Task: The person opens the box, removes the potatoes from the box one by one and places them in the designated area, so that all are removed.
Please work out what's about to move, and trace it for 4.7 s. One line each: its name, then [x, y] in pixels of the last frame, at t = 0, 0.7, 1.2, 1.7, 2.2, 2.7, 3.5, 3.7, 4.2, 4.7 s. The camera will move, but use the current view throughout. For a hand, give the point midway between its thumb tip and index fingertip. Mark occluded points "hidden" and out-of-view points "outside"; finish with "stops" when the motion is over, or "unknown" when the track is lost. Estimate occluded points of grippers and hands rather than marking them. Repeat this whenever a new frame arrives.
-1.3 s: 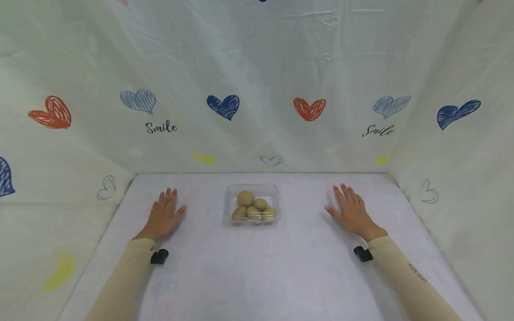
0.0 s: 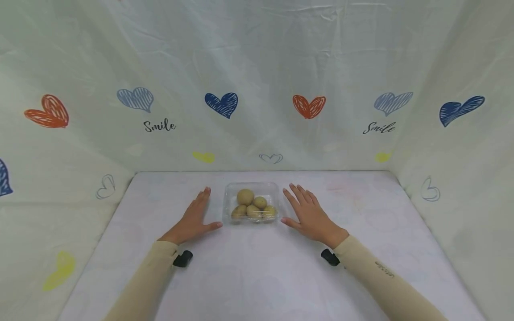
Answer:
left hand: [212, 208] [222, 208] [228, 208] stops
right hand: [281, 207] [267, 212] [262, 213] [259, 213] [252, 212] [252, 211] [259, 211] [260, 210] [261, 208] [267, 207]

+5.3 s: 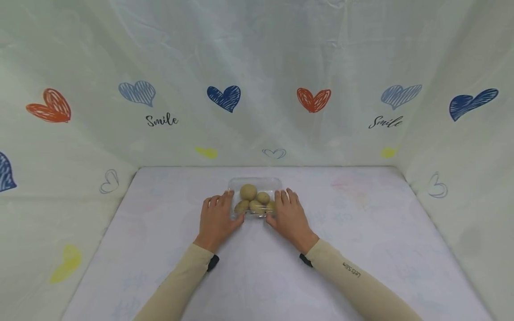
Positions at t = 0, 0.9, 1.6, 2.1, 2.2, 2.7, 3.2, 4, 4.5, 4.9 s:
clear plastic clamshell box: [255, 198] [255, 198] [255, 197] [256, 197] [256, 197] [255, 196] [256, 195] [255, 189] stops
left hand: [234, 204] [236, 202] [229, 203] [231, 205] [231, 205] [229, 193] [227, 183] [224, 167] [228, 173] unknown
right hand: [271, 204] [271, 203] [273, 203] [273, 200] [273, 200] [276, 194] [280, 182] [281, 169] [280, 171] [279, 173]

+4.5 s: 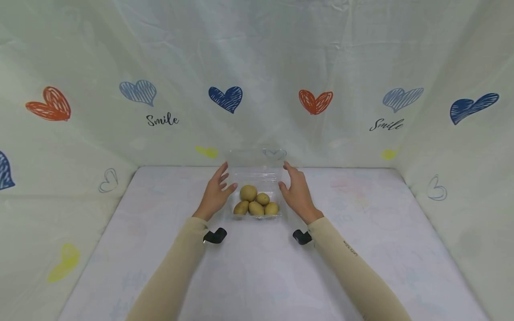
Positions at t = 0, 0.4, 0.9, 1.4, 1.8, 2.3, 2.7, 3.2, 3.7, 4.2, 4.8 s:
right hand: [281, 172] [279, 174] [277, 182] [272, 192] [269, 195] [263, 198] [259, 199] [258, 200] [259, 201] [260, 200] [263, 198]

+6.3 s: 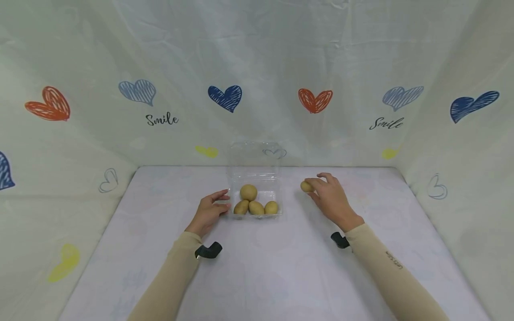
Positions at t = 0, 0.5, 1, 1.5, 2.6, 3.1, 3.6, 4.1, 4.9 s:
small oval potato: [308, 186] [315, 187] [317, 188] [317, 189] [316, 194] [315, 195] hidden hidden [316, 194]
right hand: [306, 189] [315, 190] [317, 190] [318, 192] [317, 198] [315, 197] [303, 193] [282, 192] [258, 194]

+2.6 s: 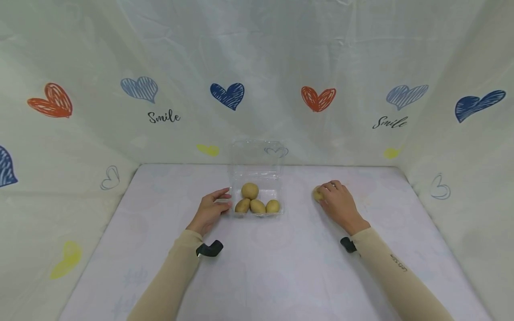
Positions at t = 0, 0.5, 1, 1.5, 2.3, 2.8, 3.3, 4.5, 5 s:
right hand: [319, 197] [317, 196] [305, 192] [284, 191] [259, 193] [254, 192] [250, 192] stops

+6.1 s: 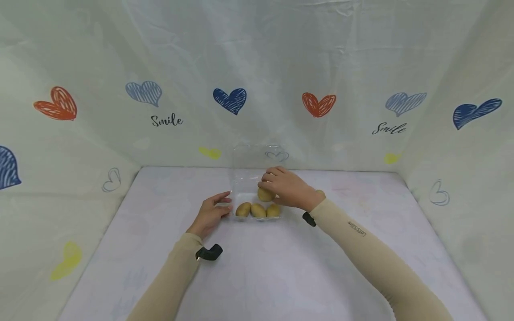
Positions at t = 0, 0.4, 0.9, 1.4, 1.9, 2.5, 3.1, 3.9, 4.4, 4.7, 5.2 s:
large round potato: [267, 193] [282, 191] [305, 190] [326, 191] [339, 196] stops
right hand: [265, 195] [281, 193] [305, 192] [327, 194] [340, 198] [338, 201] [337, 200] [337, 199] [335, 196] [327, 188] [294, 190]

